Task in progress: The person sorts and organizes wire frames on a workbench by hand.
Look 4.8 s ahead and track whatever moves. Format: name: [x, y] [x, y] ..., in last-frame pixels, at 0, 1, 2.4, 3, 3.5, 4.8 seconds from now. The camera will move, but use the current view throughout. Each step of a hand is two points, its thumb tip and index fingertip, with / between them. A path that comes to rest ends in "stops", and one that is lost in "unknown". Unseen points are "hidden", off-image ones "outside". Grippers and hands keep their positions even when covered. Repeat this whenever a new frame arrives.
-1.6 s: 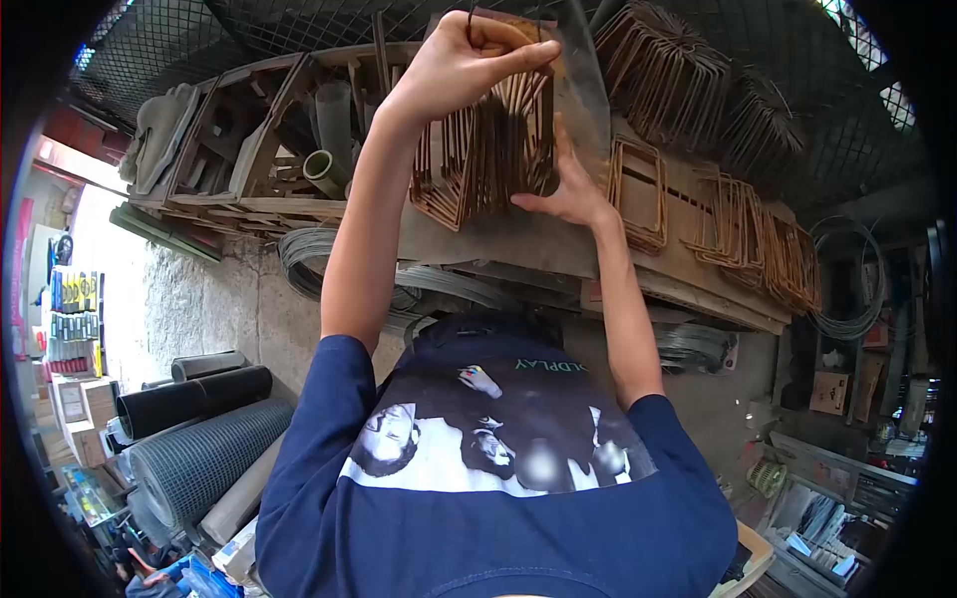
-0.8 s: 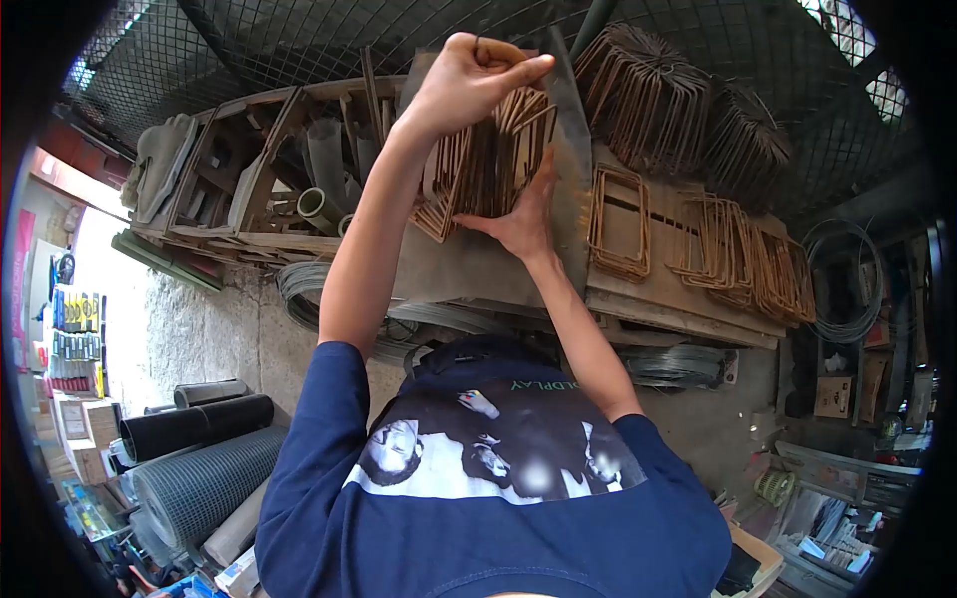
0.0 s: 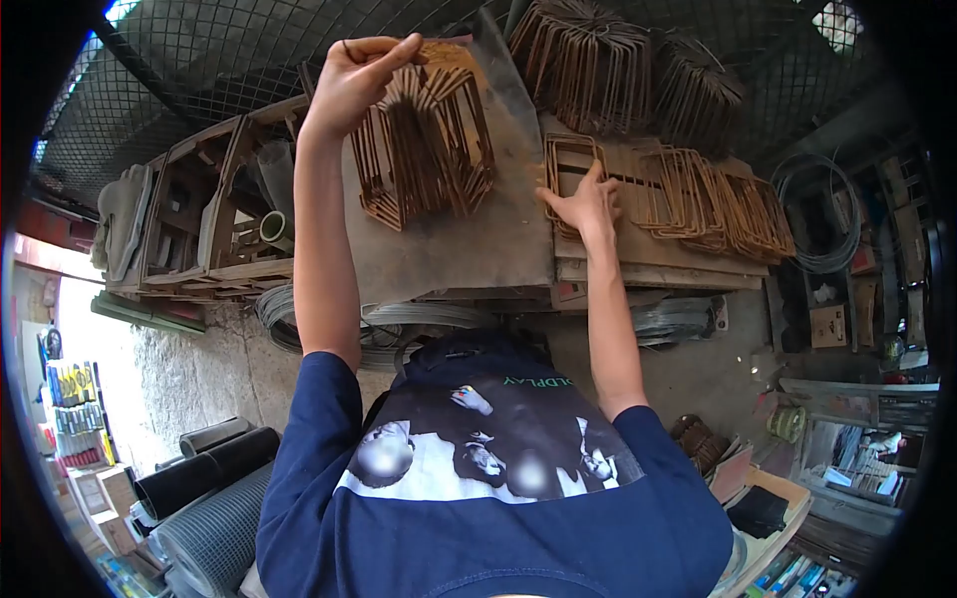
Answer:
bundle of rusty rectangular wire frames: [423, 147] [413, 160] [407, 161] [409, 160] [417, 162] [417, 163]
rusty rectangular wire frame: [576, 182] [621, 165] [657, 37] [526, 24] [509, 39] [502, 132]
thin dark tie wire: [348, 49] [378, 54] [385, 53] [387, 54] [406, 56] [384, 53]
left hand: [416, 44]/[420, 58] [448, 50]/[451, 62] [461, 59]/[454, 78] [458, 55]/[449, 74] [471, 70]/[448, 41] [448, 45]/[452, 63]
right hand: [544, 197]/[603, 163] [617, 168]/[628, 174] [647, 44]/[676, 30] [555, 77]/outside [528, 90]/[570, 6] [529, 199]/[558, 96]

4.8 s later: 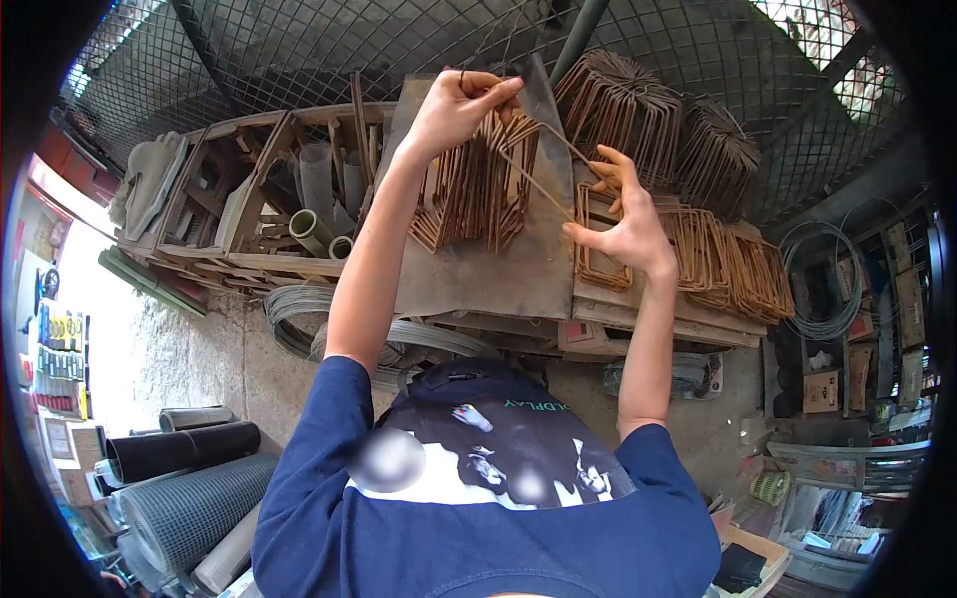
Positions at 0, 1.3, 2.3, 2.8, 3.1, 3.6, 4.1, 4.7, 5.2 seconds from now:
rusty rectangular wire frame: [550, 172] [523, 190] [525, 182] [523, 190] [521, 191] hidden hidden hidden hidden
rusty rectangular wire frame: [603, 236] [603, 236] [603, 236] [603, 236] [603, 236] [603, 236] [603, 236] [619, 218] [686, 89]
thin dark tie wire: [461, 81] [446, 82] [442, 75] [456, 81] [459, 79] [434, 76] [431, 74] [443, 81] [470, 81]
left hand: [519, 86]/[516, 103] [512, 86]/[516, 102] [509, 77]/[508, 86] [524, 86]/[519, 100] [524, 84]/[521, 99] [500, 77]/[500, 93] [497, 77]/[497, 93] [506, 66]/[498, 107] [536, 106]/[513, 122]
right hand: [566, 234]/[602, 147] [499, 235]/[543, 175] [507, 224]/[546, 171] [502, 233]/[544, 178] [501, 228]/[538, 175] [489, 230]/[535, 165] [588, 235]/[636, 224] [602, 238]/[645, 218] [695, 147]/[705, 99]

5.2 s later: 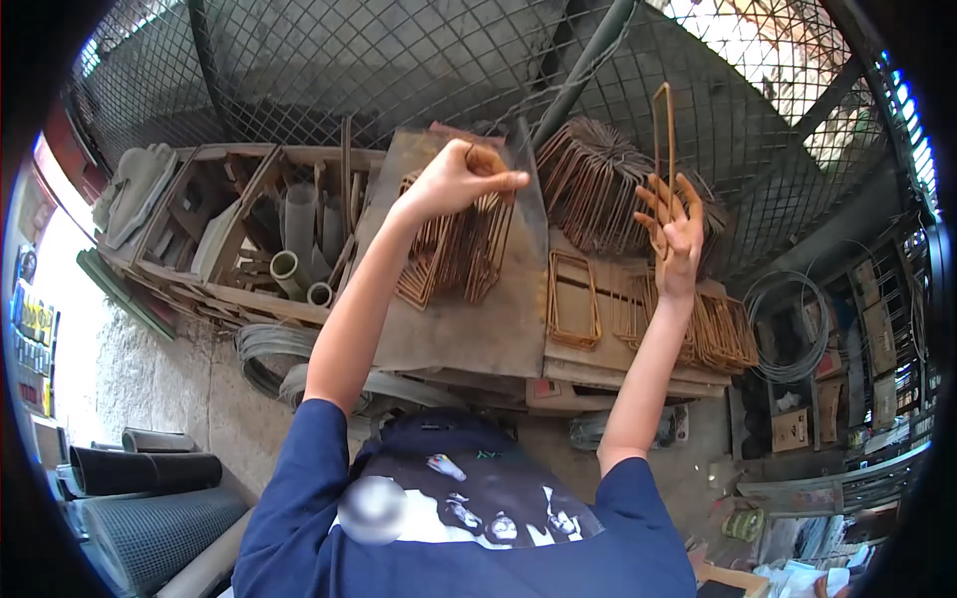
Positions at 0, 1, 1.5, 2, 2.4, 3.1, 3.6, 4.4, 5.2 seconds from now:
bundle of rusty rectangular wire frames: [456, 242] [476, 237] [484, 233] [476, 239] [480, 239] [478, 237] [478, 243] stops
rusty rectangular wire frame: [664, 167] [564, 166] [558, 188] [549, 229] [539, 240] [509, 245] [533, 250] [556, 245] [539, 256]
thin dark tie wire: [470, 152] [474, 138] [459, 143] [453, 148] [458, 144] [454, 144] [449, 145] [456, 141] [462, 150]
left hand: [528, 183]/[504, 195] [522, 180]/[505, 158] [514, 171]/[504, 152] [511, 172]/[500, 174] [511, 152]/[508, 161] [512, 154]/[510, 161] [507, 150]/[505, 159] [518, 157]/[516, 161] [524, 167]/[521, 172]
right hand: [668, 222]/[680, 175] [601, 229]/[599, 158] [591, 249]/[599, 174] [570, 297]/[589, 220] [564, 307]/[583, 234] [492, 304]/[533, 235] [532, 304]/[576, 245] [571, 299]/[610, 224] [547, 313]/[595, 251]

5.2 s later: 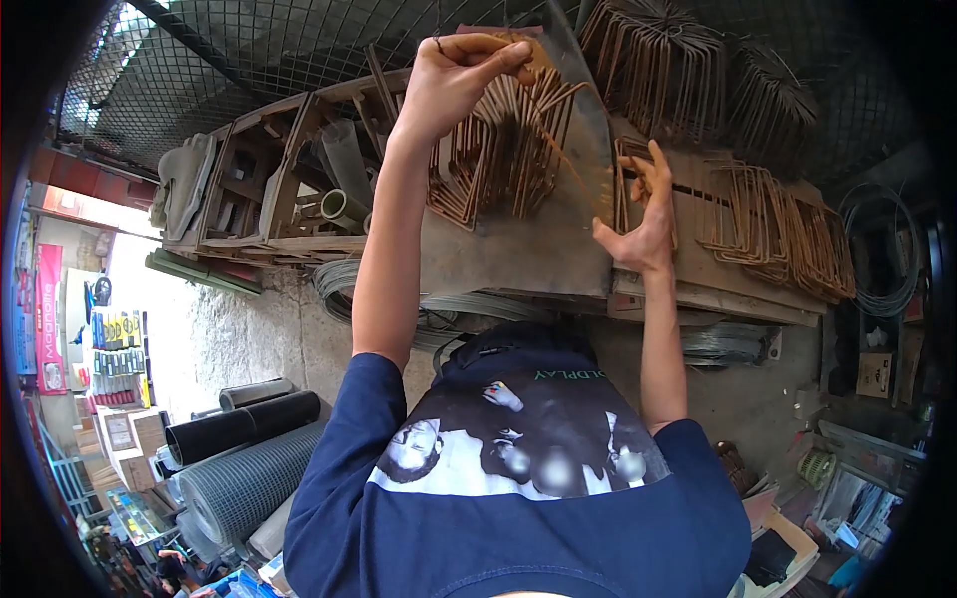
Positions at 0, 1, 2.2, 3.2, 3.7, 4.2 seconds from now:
bundle of rusty rectangular wire frames: [496, 149] [510, 161] [485, 168] [484, 154] [483, 151] [487, 171]
rusty rectangular wire frame: [580, 152] [606, 153] [534, 175] hidden hidden hidden
thin dark tie wire: [438, 46] [504, 55] [410, 62] [429, 46] [442, 45] [450, 56]
left hand: [523, 47]/[527, 53] [579, 90]/[573, 87] [502, 69]/[500, 72] [509, 49]/[506, 48] [519, 54]/[510, 54] [414, 28]/[477, 45]
right hand: [603, 222]/[654, 142] [607, 221]/[647, 146] [502, 236]/[572, 172] [502, 156]/[546, 62] [511, 149]/[533, 49] [492, 77]/[479, 78]

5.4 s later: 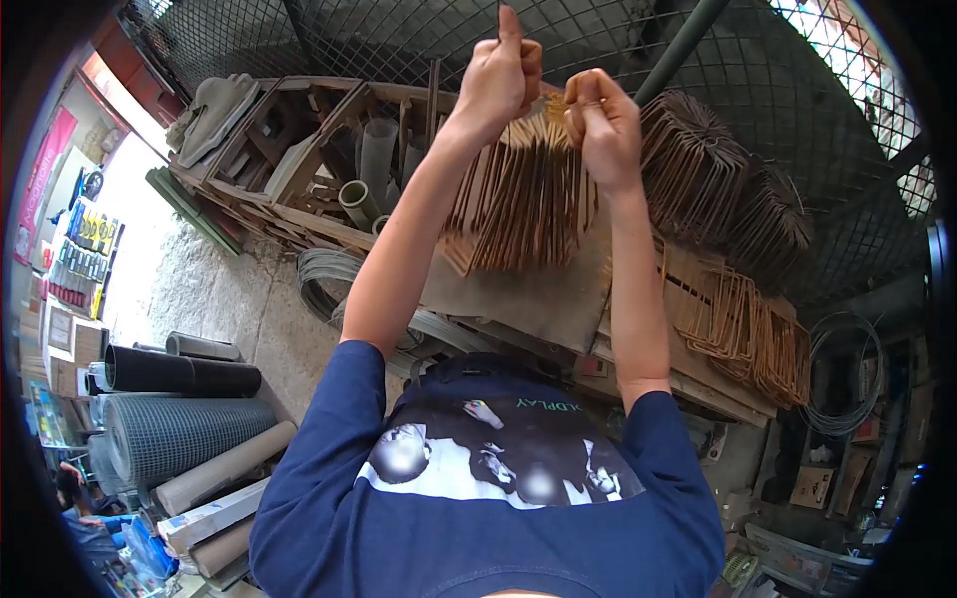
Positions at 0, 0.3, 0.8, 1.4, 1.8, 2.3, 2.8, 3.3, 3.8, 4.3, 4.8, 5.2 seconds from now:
bundle of rusty rectangular wire frames: [523, 194] [519, 171] [514, 215] [526, 178] [526, 192] [516, 187] [520, 167] [539, 151] [531, 163] [560, 170] [556, 166] [543, 166]
thin dark tie wire: [546, 97] [540, 92] [538, 115] [557, 104] [574, 93] [571, 98] [553, 109] [581, 65] [580, 100] [598, 90] [549, 92] [526, 84]
left hand: [506, 9]/[506, 75] [492, 2]/[495, 67] [496, 25]/[498, 90] [520, 43]/[525, 106] [567, 83]/[555, 71] [555, 141]/[507, 74] [533, 195]/[471, 145] [546, 171]/[486, 140] [563, 159]/[520, 81] [595, 108]/[601, 116] [567, 100]/[570, 110] [572, 98]/[575, 106]
right hand: [582, 77]/[569, 105] [583, 79]/[567, 107] [579, 104]/[563, 124] [581, 108]/[570, 126] [589, 93]/[573, 115] [601, 65]/[607, 84] [599, 26]/[589, 82] outside/[602, 34] [618, 29]/[601, 75] [612, 63]/[619, 78] [534, 166]/[599, 123] [532, 175]/[605, 132]

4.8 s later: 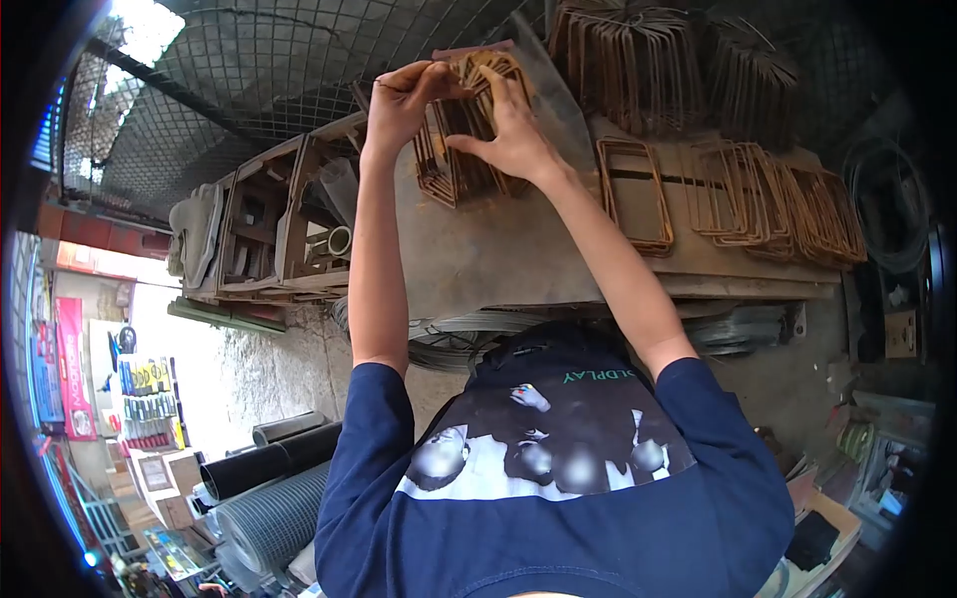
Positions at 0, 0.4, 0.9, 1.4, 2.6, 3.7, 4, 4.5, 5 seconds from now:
bundle of rusty rectangular wire frames: [471, 135] [464, 139] [459, 130] [444, 144] [464, 136] [470, 149] [471, 147] [480, 144] [465, 135]
thin dark tie wire: [419, 72] [393, 79] [401, 58] [396, 60] [431, 64] [459, 55] [457, 59] [446, 69] [439, 74]
left hand: [439, 68]/[452, 74] [441, 65]/[453, 68] [451, 53]/[460, 62] [449, 72]/[428, 59] [490, 178]/[431, 146] [506, 79]/[508, 89] [483, 66]/[487, 78] [468, 57]/[472, 103] [466, 60]/[473, 102]
right hand: [450, 147]/[493, 67] [464, 151]/[514, 69] [464, 140]/[493, 55] [380, 26]/[400, 45] outside/[457, 39] outside/[456, 44] [442, 2]/[430, 47] [464, 161]/[550, 91] [467, 161]/[511, 79]

